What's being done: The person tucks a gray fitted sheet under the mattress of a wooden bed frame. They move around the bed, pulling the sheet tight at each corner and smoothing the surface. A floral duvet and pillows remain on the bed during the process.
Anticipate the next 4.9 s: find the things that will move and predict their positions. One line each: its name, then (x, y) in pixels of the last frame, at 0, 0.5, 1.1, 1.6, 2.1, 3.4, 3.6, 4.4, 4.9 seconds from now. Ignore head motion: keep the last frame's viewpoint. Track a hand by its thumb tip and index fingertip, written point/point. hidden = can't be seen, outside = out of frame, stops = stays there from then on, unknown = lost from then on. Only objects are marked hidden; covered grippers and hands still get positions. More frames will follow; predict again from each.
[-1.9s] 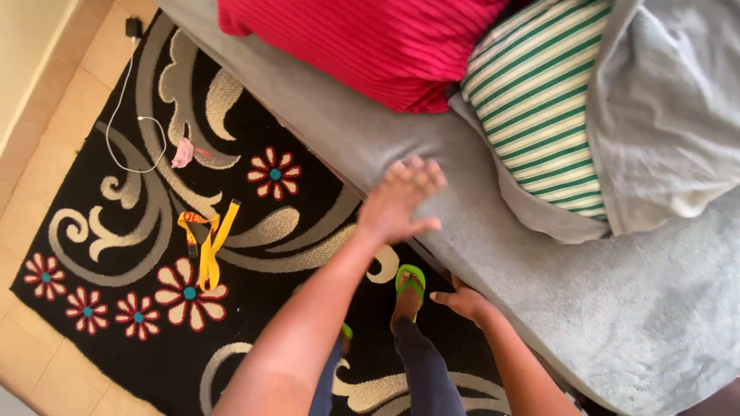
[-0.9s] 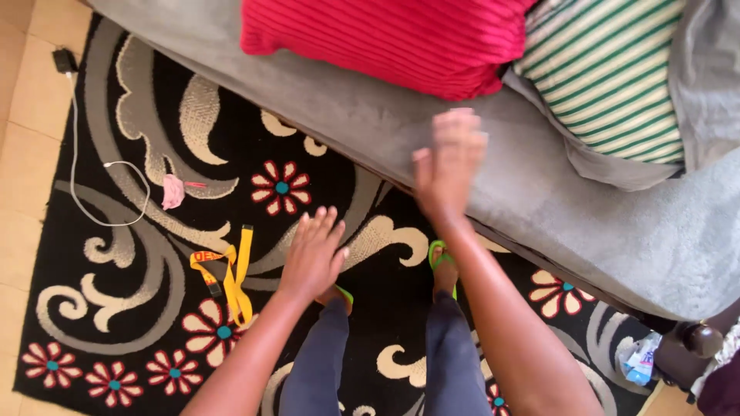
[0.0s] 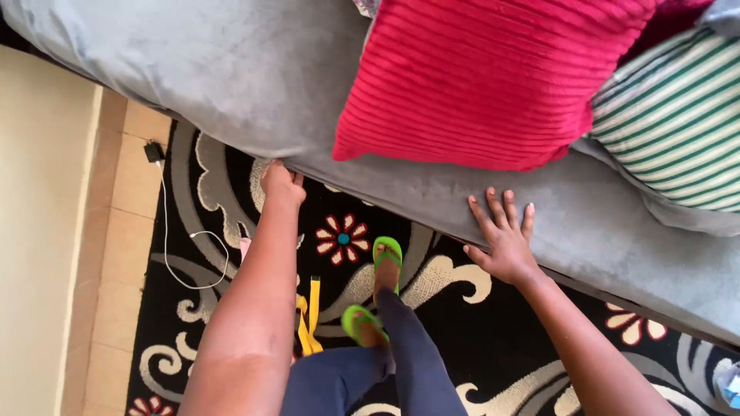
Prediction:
gray fitted sheet: (272, 87) (266, 101) (276, 90) (273, 98) (266, 106) (271, 119) (270, 113) (275, 114) (278, 108)
left hand: (277, 158)/(282, 154) (270, 177)/(288, 164) (281, 171)/(289, 173) (293, 171)/(307, 167) (232, 172)/(263, 160) (239, 188)/(257, 190) (240, 185)/(248, 195) (247, 183)/(256, 182) (240, 189)/(245, 180)
right hand: (466, 249)/(474, 199) (381, 244)/(377, 239) (317, 173)/(316, 173) (299, 204)/(297, 214) (318, 191)/(309, 183) (325, 169)/(308, 155) (320, 172)/(303, 162) (356, 208)/(345, 193) (315, 204)/(328, 199)

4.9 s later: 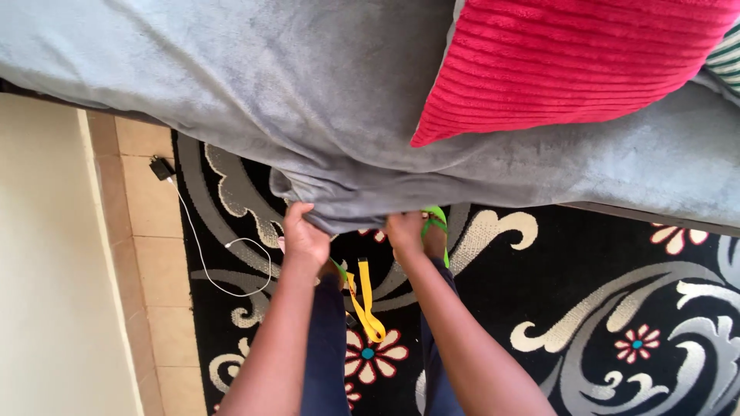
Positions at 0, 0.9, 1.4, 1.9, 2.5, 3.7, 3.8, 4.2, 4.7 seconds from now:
gray fitted sheet: (330, 98) (284, 25) (280, 7) (278, 8) (274, 21) (272, 17) (275, 11) outside outside
left hand: (313, 201)/(309, 188) (336, 201)/(328, 171) (343, 189)/(343, 159) (344, 178)/(343, 166) (347, 177)/(346, 157) (309, 168)/(312, 147) (304, 177)/(309, 153) (307, 178)/(313, 159) (287, 180)/(295, 148)
right hand: (391, 198)/(400, 189) (383, 193)/(392, 166) (374, 166)/(379, 166) (367, 151)/(374, 143) (363, 189)/(364, 171) (362, 186)/(373, 163) (361, 185)/(374, 167) (314, 174)/(322, 146) (322, 177)/(335, 159)

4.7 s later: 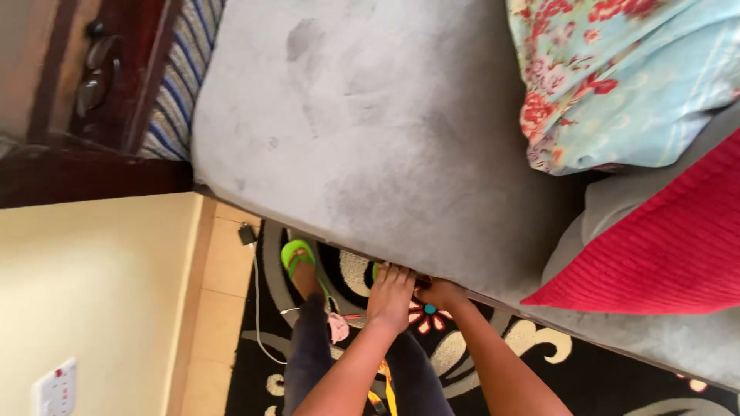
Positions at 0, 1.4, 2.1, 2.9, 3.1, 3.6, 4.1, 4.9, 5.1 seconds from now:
gray fitted sheet: (393, 139) (386, 131) (387, 129) (367, 107) (372, 111) (365, 98) (386, 72) (391, 18) (393, 4)
left hand: (398, 307)/(404, 280) (242, 225)/(249, 209) (240, 206)/(238, 186) (214, 174)/(203, 197) (208, 172)/(204, 193) (202, 158)/(195, 172) (272, 63)/(219, 21) (265, 3)/(262, 50) outside/(262, 43)
right hand: (415, 299)/(421, 281) (298, 266)/(319, 240) (294, 270)/(314, 243) (366, 230)/(346, 248) (373, 237)/(361, 247) (372, 210)/(372, 237) (362, 185)/(366, 194) (293, 71)/(339, 70) (287, 72)/(339, 71)

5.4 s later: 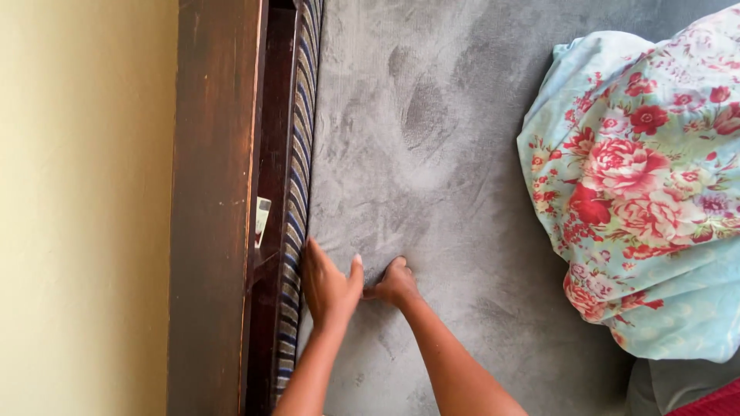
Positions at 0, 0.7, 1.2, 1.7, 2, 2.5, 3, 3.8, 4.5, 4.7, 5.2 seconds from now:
gray fitted sheet: (434, 202) (432, 176) (434, 162) (438, 116) (453, 75) (454, 67) (431, 136) (437, 250) (427, 269) (432, 288) (441, 301)
left hand: (356, 255)/(305, 235) (348, 115)/(324, 136) (333, 110)/(324, 130) (333, 111)/(328, 127) (332, 105)/(320, 114) (332, 108)/(310, 113) (323, 112)/(342, 125) (351, 172)/(317, 151) (398, 390)/(398, 359) (430, 372)/(434, 340) outside
right hand: (359, 298)/(396, 268) (361, 297)/(397, 270) (387, 159)/(404, 180) (330, 100)/(323, 75) (321, 106)/(317, 87) (330, 103)/(325, 81) (320, 123)/(322, 97) (407, 327)/(415, 296) (425, 413)/(423, 376) (506, 345)/(527, 321) outside

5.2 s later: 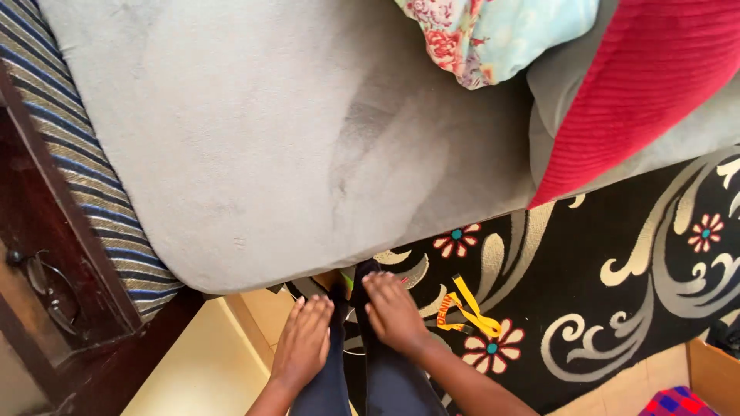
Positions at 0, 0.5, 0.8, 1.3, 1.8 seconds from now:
gray fitted sheet: (301, 127) (305, 144) (309, 150) (309, 145) (315, 146)
left hand: (327, 327)/(329, 295) (333, 288)/(319, 272) (332, 284)/(321, 264) (276, 317)/(266, 287) (279, 287)/(269, 269)
right hand: (366, 306)/(364, 274) (359, 281)/(359, 255) (351, 275)/(355, 258) (314, 304)/(315, 282) (302, 292)/(304, 277)

